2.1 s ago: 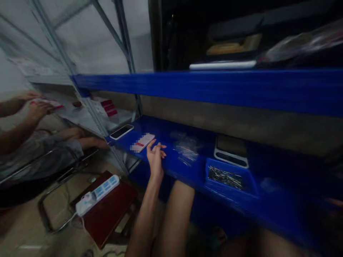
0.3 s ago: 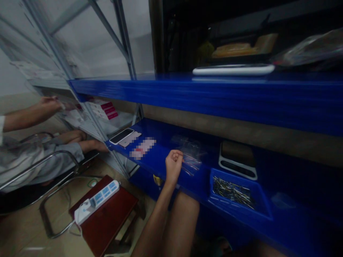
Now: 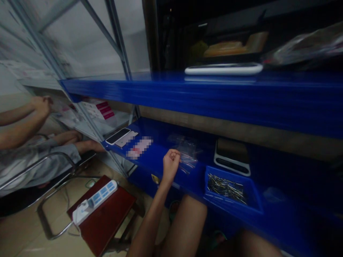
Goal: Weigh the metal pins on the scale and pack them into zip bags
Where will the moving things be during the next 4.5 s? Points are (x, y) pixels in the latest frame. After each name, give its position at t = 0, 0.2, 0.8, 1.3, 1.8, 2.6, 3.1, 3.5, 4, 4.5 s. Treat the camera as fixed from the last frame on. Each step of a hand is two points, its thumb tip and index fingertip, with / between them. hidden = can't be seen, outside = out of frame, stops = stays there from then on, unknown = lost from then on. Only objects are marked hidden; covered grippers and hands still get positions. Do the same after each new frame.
small clear plastic cup: (274, 195) (274, 195) (274, 195) (274, 195) (274, 195) (274, 195) (274, 195) (269, 196) (264, 166) (252, 151)

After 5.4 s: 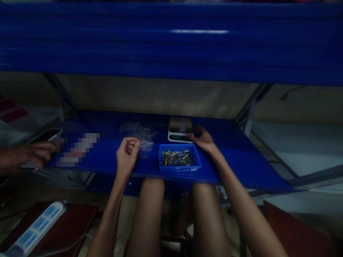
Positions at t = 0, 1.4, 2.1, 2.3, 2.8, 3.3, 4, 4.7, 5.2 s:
blue plastic tray of metal pins: (178, 158) (166, 159) (166, 158) (167, 158) (166, 159) (166, 158) (166, 156) (168, 155) (171, 153)
white digital scale with dark platform: (181, 129) (179, 128) (186, 130) (186, 130) (188, 131) (204, 141) (204, 145) (206, 152) (207, 152)
left hand: (139, 143)/(137, 142) (163, 170)/(154, 141) (162, 168)/(154, 141) (162, 169)/(155, 141) (163, 169)/(155, 141) (162, 168)/(154, 141) (162, 165)/(154, 141) (164, 164)/(155, 139) (166, 162)/(155, 137)
right hand: (187, 134)/(195, 126) (168, 139)/(189, 120) (191, 143)/(208, 127) (186, 143)/(181, 135) (178, 142)/(172, 135) (201, 164)/(195, 152) (194, 157)/(222, 142) (195, 162)/(226, 151) (196, 167)/(228, 150)

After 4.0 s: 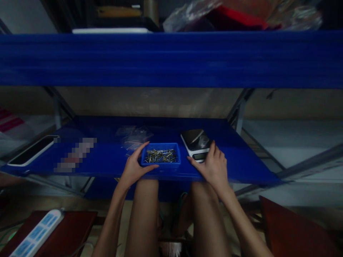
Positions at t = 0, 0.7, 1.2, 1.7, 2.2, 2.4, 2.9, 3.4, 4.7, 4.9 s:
blue plastic tray of metal pins: (161, 156) (163, 155) (165, 153) (164, 147) stops
white digital scale with dark platform: (197, 144) (199, 150) stops
left hand: (157, 165)/(149, 142) (160, 164)/(150, 141) (162, 162)/(150, 139) (140, 154)/(140, 145) (141, 145)/(145, 156) (140, 151)/(143, 165) (152, 149)/(149, 155) (153, 150)/(147, 157) (142, 152)/(145, 152) (143, 152)/(146, 153)
right hand: (189, 156)/(214, 140) (189, 160)/(218, 148) (190, 165)/(220, 148) (209, 156)/(222, 145) (220, 127)/(212, 130) (223, 134)/(220, 133) (192, 134)/(188, 136) (214, 135)/(207, 136) (162, 154)/(162, 150) (164, 155)/(162, 150)

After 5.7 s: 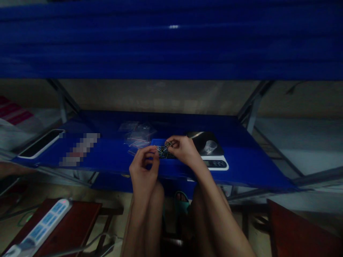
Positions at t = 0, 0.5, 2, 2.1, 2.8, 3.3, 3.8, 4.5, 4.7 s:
left hand: (158, 153)/(156, 150) (167, 150)/(171, 138) (165, 149)/(169, 142) (165, 149)/(169, 143) (163, 146)/(164, 141) (154, 142)/(156, 140) stops
right hand: (170, 149)/(164, 144) (170, 144)/(166, 142) (170, 145)/(168, 142) (170, 146)/(168, 143) (169, 145)/(166, 143) (227, 174)/(227, 164) (221, 174)/(220, 162) (219, 171)/(228, 157) (211, 164)/(232, 153)

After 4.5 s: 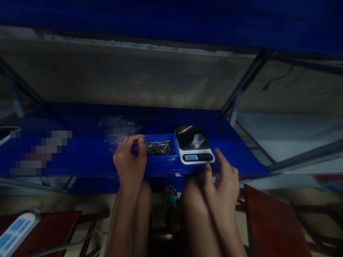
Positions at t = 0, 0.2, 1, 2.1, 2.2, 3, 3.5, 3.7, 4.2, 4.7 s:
blue plastic tray of metal pins: (157, 147) (157, 147) (157, 147) (157, 147) (157, 147) (147, 147) stops
white digital scale with dark platform: (193, 144) (193, 144) (193, 144) (193, 144) (193, 144) (180, 145) (176, 147) stops
small bunch of metal pins: hidden hidden hidden hidden hidden hidden hidden hidden (146, 141) (151, 135)
left hand: (141, 138)/(145, 139) (141, 139)/(143, 138) (138, 140)/(140, 137) (142, 138)/(146, 139) (140, 139)/(141, 137) (127, 144)/(127, 138) (128, 135)/(133, 131) (139, 111)/(145, 107) (116, 124)/(120, 119) (141, 127)/(145, 125)
right hand: (209, 165)/(217, 150) (200, 157)/(219, 146) (150, 143)/(149, 142) (153, 144)/(151, 134) (157, 135)/(156, 128) (197, 139)/(195, 138) (149, 129)/(147, 130) (141, 138)/(134, 138) (148, 144)/(143, 145) (151, 136)/(150, 135)

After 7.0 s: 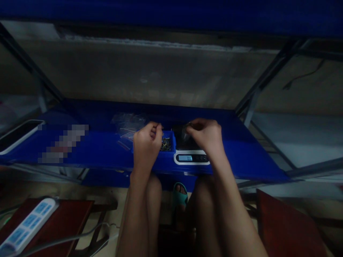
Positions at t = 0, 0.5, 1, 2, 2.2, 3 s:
left hand: (160, 126)/(163, 130) (160, 125)/(163, 130) (160, 125)/(163, 130) (144, 121)/(148, 127) (138, 121)/(144, 124) (146, 125)/(148, 123)
right hand: (187, 128)/(187, 126) (190, 128)/(188, 126) (191, 129)/(188, 125) (152, 136)/(150, 136) unknown

